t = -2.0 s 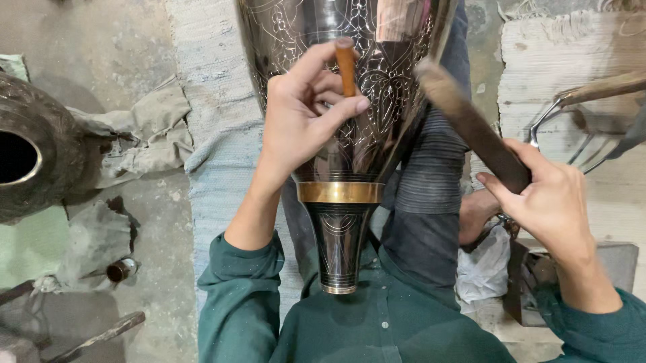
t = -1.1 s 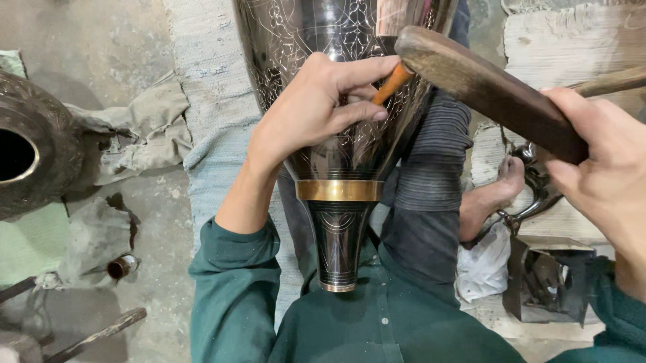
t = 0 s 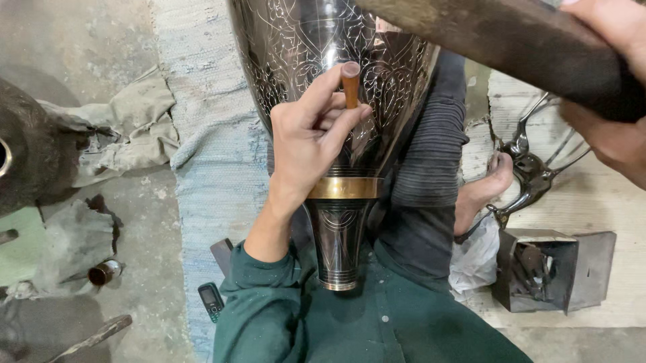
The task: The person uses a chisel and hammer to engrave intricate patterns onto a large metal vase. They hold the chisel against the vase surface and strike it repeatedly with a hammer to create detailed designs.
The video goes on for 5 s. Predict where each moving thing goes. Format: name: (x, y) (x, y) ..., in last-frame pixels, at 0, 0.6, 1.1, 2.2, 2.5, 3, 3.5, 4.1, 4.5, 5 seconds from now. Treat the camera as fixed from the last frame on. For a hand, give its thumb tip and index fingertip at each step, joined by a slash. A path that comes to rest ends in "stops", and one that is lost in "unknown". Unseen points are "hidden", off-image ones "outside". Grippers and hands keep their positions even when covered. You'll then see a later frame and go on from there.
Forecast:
orange-handled chisel: (351, 89) (351, 99) (343, 82) (354, 84) (366, 96) (409, 103) (398, 102) (402, 106) (410, 120) (412, 137)
flat wooden mallet: (515, 42) (474, 42) (475, 59) (591, 46) (487, 80) (512, 127) (573, 100) (496, 152) (473, 157) (490, 171)
left hand: (361, 110)/(350, 75) (364, 115)/(350, 80) (360, 101)/(339, 57) (366, 104)/(351, 58) (375, 111)/(365, 72) (400, 127)/(419, 87) (390, 129)/(406, 83) (398, 132)/(424, 84) (395, 141)/(431, 104) (391, 147)/(425, 121)
right hand: (559, 100)/(548, 23) (565, 93)/(551, 29) (553, 95)/(533, 33) (561, 94)/(550, 36) (571, 108)/(559, 55) (531, 165)/(559, 133) (531, 152)/(566, 102) (491, 191)/(515, 163) (487, 194)/(507, 170) (492, 186)/(516, 170)

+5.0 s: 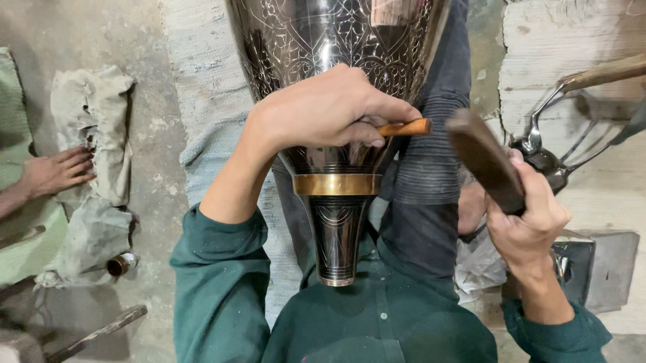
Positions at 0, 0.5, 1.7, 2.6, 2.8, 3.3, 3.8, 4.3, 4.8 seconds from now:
orange-handled chisel: (403, 129) (369, 95) (402, 129) (400, 118) (406, 142) (395, 119) (353, 97) (315, 114) (322, 103)
flat wooden mallet: (490, 164) (461, 131) (537, 154) (447, 177) (494, 193) (502, 158) (509, 68) (443, 68) (422, 85)
left hand: (381, 140)/(416, 113) (371, 120)/(376, 72) (387, 147)/(417, 111) (387, 141)/(419, 107) (383, 155)/(421, 131) (381, 141)/(410, 103) (357, 120)/(357, 77) (335, 116)/(305, 93) (339, 123)/(324, 119)
right hand: (492, 179)/(516, 163) (488, 172)/(496, 137) (486, 191)/(517, 171) (464, 222)/(476, 182) (471, 201)/(508, 184) (503, 177)/(537, 148) (544, 128)/(544, 62) (537, 82)/(497, 28) (544, 79)/(499, 30)

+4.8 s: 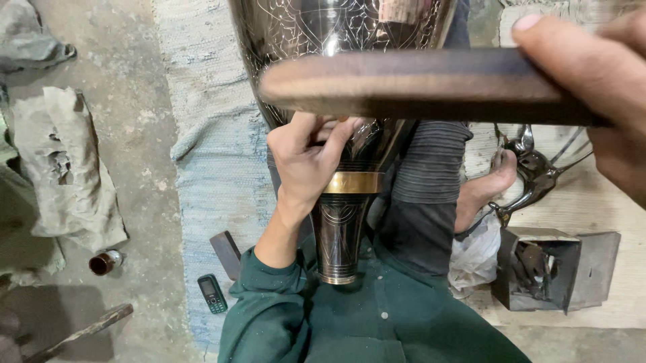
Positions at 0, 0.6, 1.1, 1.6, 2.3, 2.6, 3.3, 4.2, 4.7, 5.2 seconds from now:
orange-handled chisel: (335, 102) (347, 89) (378, 87) (375, 91) (369, 105) (351, 110) (370, 102) (427, 127) (430, 119) (423, 105)
flat wooden mallet: (439, 88) (480, 73) (516, 68) (484, 101) (481, 92) (457, 74) (471, 97) (527, 176) (486, 163) (498, 162)
left hand: (350, 123)/(336, 118) (364, 105)/(349, 59) (381, 113)/(384, 62) (380, 116)/(381, 66) (379, 114)/(372, 96) (364, 119)/(345, 98) (379, 121)/(374, 86) (409, 146)/(432, 121) (411, 138)/(436, 113) (411, 130)/(435, 99)
right hand: (562, 87)/(524, 37) (562, 111)/(546, 54) (567, 115)/(563, 62) (561, 154)/(543, 96) (576, 113)/(558, 57) (570, 100)/(549, 38) (546, 153)/(530, 89) (494, 191)/(527, 169) (467, 203)/(498, 168) (496, 196)/(525, 166)

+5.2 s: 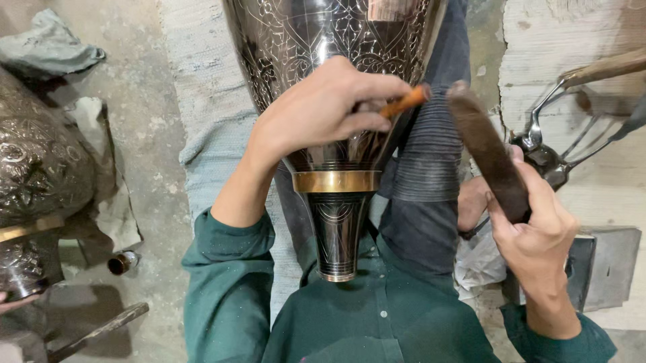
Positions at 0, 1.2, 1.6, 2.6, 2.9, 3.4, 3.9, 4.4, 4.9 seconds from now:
orange-handled chisel: (404, 103) (333, 101) (327, 113) (388, 109) (384, 112) (382, 110) (379, 90) (381, 100) (341, 99)
flat wooden mallet: (491, 156) (478, 79) (453, 57) (486, 122) (500, 120) (479, 129) (474, 119) (479, 118) (500, 100)
left hand: (394, 128)/(415, 96) (349, 114)/(328, 80) (346, 121)/(323, 95) (380, 133)/(398, 92) (383, 134)/(394, 97) (377, 133)/(384, 99) (376, 118)/(386, 76) (376, 122)/(384, 90) (353, 115)/(344, 87)
right hand: (491, 192)/(517, 159) (560, 116)/(544, 59) (553, 100)/(534, 42) (538, 167)/(538, 121) (541, 166)/(551, 115) (526, 178)/(527, 135) (492, 161)/(508, 128) (516, 170)/(529, 130) (521, 134)/(523, 96)

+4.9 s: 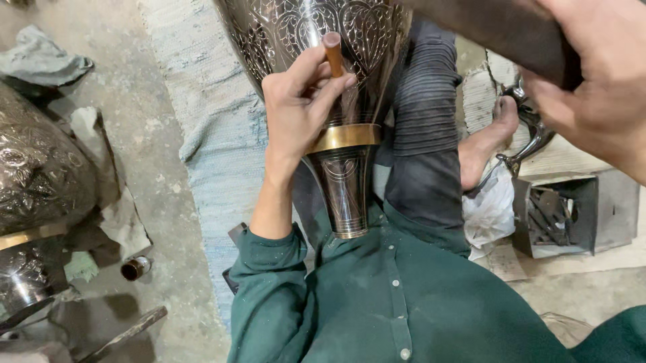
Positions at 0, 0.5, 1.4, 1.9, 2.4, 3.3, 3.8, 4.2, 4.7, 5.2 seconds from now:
orange-handled chisel: (335, 57) (329, 71) (328, 91) (294, 18) (330, 7) (390, 40) (387, 25) (398, 47) (350, 14) (320, 10)
flat wooden mallet: (500, 28) (420, 18) (414, 59) (531, 37) (454, 26) (518, 52) (457, 89) (523, 61) (470, 6) outside
left hand: (349, 74)/(337, 43) (346, 83)/(330, 61) (344, 91)/(332, 77) (322, 44)/(301, 10) (348, 41)/outside (377, 69)/(407, 21) (375, 60)/(402, 12) (376, 70)/(411, 35) (358, 42)/outside (343, 29)/outside
right hand: (524, 63)/(523, 16) (540, 60)/outside (506, 128)/(499, 20) (489, 100)/(515, 81) (509, 50)/(512, 28) (499, 103)/(517, 70) (484, 126)/(495, 92) (488, 110)/(512, 81) (527, 42)/outside outside

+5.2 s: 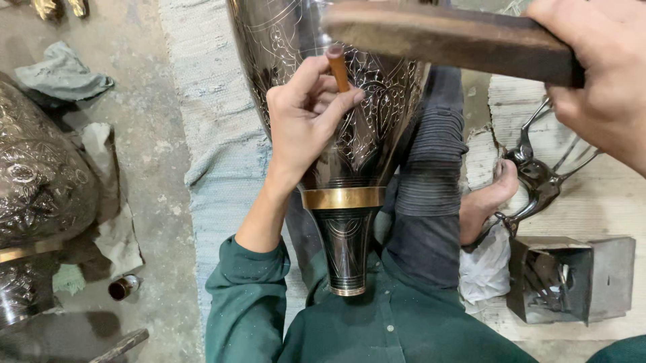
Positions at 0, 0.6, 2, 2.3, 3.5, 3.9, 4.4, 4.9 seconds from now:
orange-handled chisel: (339, 71) (365, 63) (403, 115) (401, 106) (381, 82) (383, 92) (416, 117) (417, 154)
flat wooden mallet: (456, 42) (472, 37) (481, 144) (518, 146) (465, 112) (486, 92) (526, 152) (475, 192)
left hand: (358, 88)/(342, 58) (371, 92)/(367, 30) (384, 130)/(425, 98) (382, 125)/(419, 92) (383, 113)/(390, 62) (385, 116)/(397, 72) (397, 140)/(431, 109) (386, 158)/(423, 145)
right hand: (540, 60)/(520, 24) (530, 66)/(528, 21) (497, 170)/(524, 151) (495, 168)/(522, 145) (506, 147)/(501, 102) (530, 134)/(532, 86) (485, 192)/(512, 161) (476, 196)/(495, 184)

